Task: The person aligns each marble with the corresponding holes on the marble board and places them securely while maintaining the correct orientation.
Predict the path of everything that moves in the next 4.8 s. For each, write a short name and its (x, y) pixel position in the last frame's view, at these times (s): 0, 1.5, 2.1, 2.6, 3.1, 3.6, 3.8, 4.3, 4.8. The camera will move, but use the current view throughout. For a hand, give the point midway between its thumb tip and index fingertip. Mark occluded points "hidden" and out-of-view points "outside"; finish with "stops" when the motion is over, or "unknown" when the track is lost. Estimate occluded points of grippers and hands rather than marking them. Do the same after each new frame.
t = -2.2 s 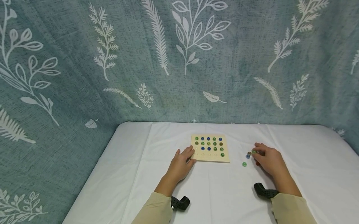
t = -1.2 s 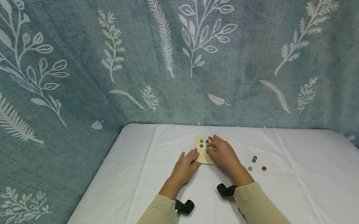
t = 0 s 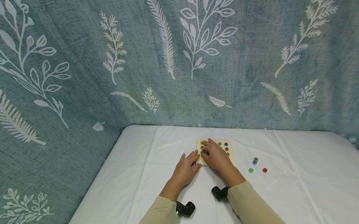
brown glass marble: (256, 159) (256, 159) (256, 159) (256, 159) (257, 159) (250, 155) (240, 155) (222, 158) (221, 159)
right hand: (205, 151) (258, 151) (257, 155) (257, 157) (257, 156) (250, 152) (242, 153) (224, 156) (224, 158)

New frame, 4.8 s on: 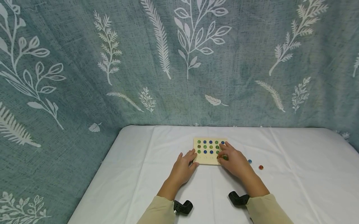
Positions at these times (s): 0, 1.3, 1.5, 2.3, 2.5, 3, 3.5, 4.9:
blue glass marble: (250, 161) hidden hidden (249, 161) (249, 161) (249, 160) (245, 156) (212, 157)
right hand: (220, 156) (240, 152) (247, 153) (250, 159) (250, 159) (250, 159) (246, 155) (214, 156)

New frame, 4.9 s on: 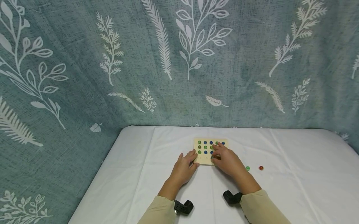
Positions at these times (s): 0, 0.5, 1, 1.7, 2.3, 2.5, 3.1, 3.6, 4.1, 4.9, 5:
light green glass marble: (248, 168) (248, 168) (248, 168) (248, 168) (247, 168) (247, 167) (247, 168) (236, 159) (211, 156) (205, 158) (205, 158)
right hand: (214, 156) (215, 156) (231, 153) (249, 160) (248, 164) (247, 165) (247, 166) (237, 157) (213, 155) (208, 157) (208, 157)

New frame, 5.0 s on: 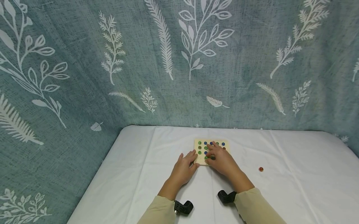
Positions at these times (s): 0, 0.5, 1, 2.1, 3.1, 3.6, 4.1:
red glass marble: (261, 169) (261, 169) hidden (261, 170) (260, 169) (232, 155) (203, 155)
right hand: (208, 157) (215, 155) (247, 156) (259, 166) (258, 166) (233, 154) (206, 154)

